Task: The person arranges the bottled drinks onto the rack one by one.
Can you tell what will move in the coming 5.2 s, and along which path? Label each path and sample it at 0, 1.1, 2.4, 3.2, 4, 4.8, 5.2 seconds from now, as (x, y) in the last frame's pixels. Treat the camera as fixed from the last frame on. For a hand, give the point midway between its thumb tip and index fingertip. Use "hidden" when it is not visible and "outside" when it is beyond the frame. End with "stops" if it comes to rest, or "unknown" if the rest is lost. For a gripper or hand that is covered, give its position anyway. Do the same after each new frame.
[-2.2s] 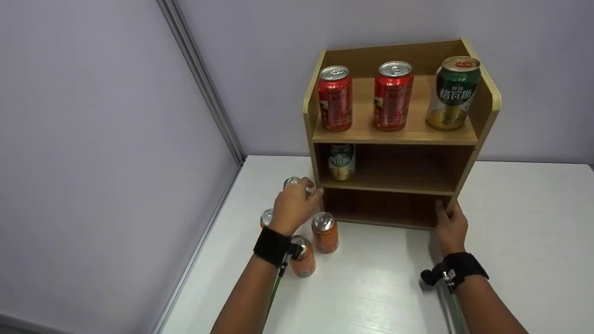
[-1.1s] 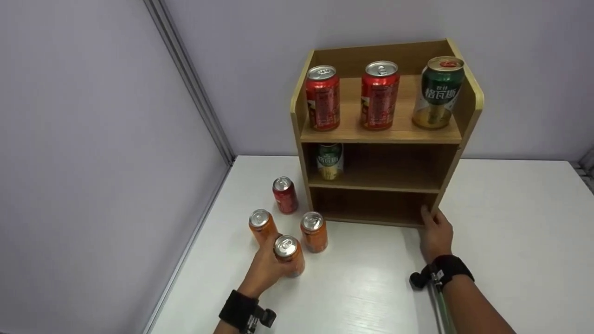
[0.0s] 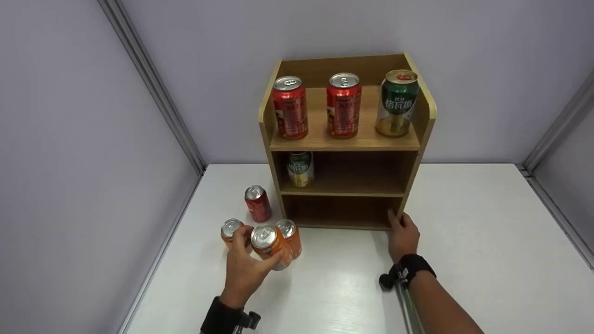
orange soda can: (269, 246) (316, 194) (343, 171) stops
left hand: (270, 239) (318, 185) (347, 160) (349, 159) (346, 159) (333, 170) (324, 184)

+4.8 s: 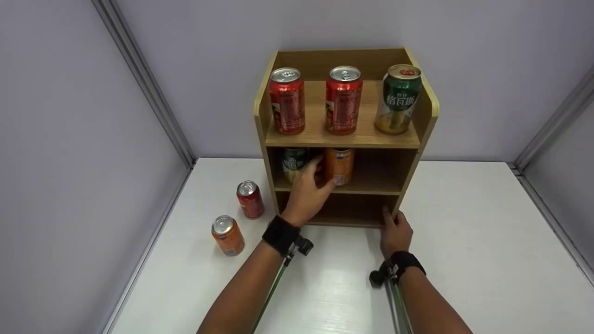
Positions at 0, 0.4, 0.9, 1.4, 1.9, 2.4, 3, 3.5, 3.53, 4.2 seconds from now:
orange soda can: (277, 242) (277, 242) (279, 239) (280, 237) (279, 237) (279, 235) (280, 235) (281, 236) (281, 236) (312, 211)
left hand: (329, 166) (321, 181) (305, 200) (287, 215) (280, 226) (281, 232) (284, 236) (285, 237) (286, 237) (312, 213)

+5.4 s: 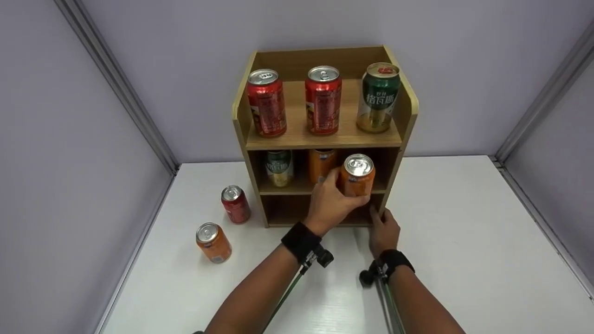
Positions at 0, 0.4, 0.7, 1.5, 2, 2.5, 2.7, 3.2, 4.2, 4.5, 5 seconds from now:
orange soda can: (356, 177) (363, 170) (366, 168) (370, 165) stops
left hand: (356, 181) (364, 176) (367, 173) (371, 166) (369, 161) (368, 158) (368, 158) (368, 159) (362, 170) (362, 175) (354, 188)

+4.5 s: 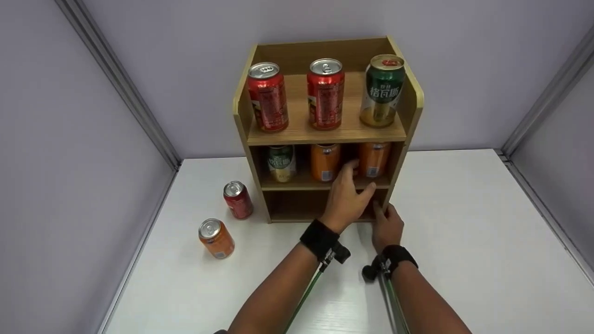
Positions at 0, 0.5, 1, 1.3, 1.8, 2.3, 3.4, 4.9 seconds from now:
orange soda can: (216, 238) (216, 238) (216, 238) (216, 238) (216, 238) (216, 238) (216, 239) (276, 227)
left hand: (366, 170) (358, 183) (318, 186) (284, 186) (250, 206) (226, 217) (217, 234) (279, 223)

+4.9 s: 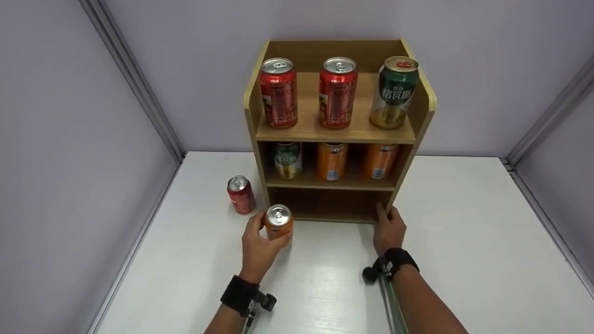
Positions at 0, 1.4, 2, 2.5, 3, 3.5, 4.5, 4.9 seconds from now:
orange soda can: (279, 224) (303, 202) (306, 196) (305, 195) (306, 197) stops
left hand: (282, 220) (306, 196) (307, 189) (307, 189) (305, 189) (291, 200) (218, 187) (233, 190)

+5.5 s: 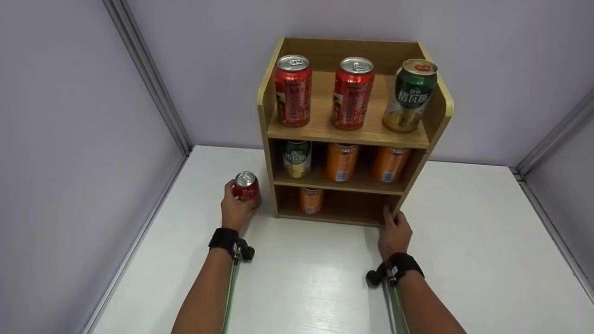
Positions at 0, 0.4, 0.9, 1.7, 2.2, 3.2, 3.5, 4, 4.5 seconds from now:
red soda can: (247, 189) (247, 194) (245, 200) (252, 207) (271, 209) (329, 212) (341, 213) (353, 213) (359, 209)
left hand: (248, 189) (249, 192) (249, 198) (255, 204) (276, 207) (332, 211) (343, 213) (353, 212) (359, 209)

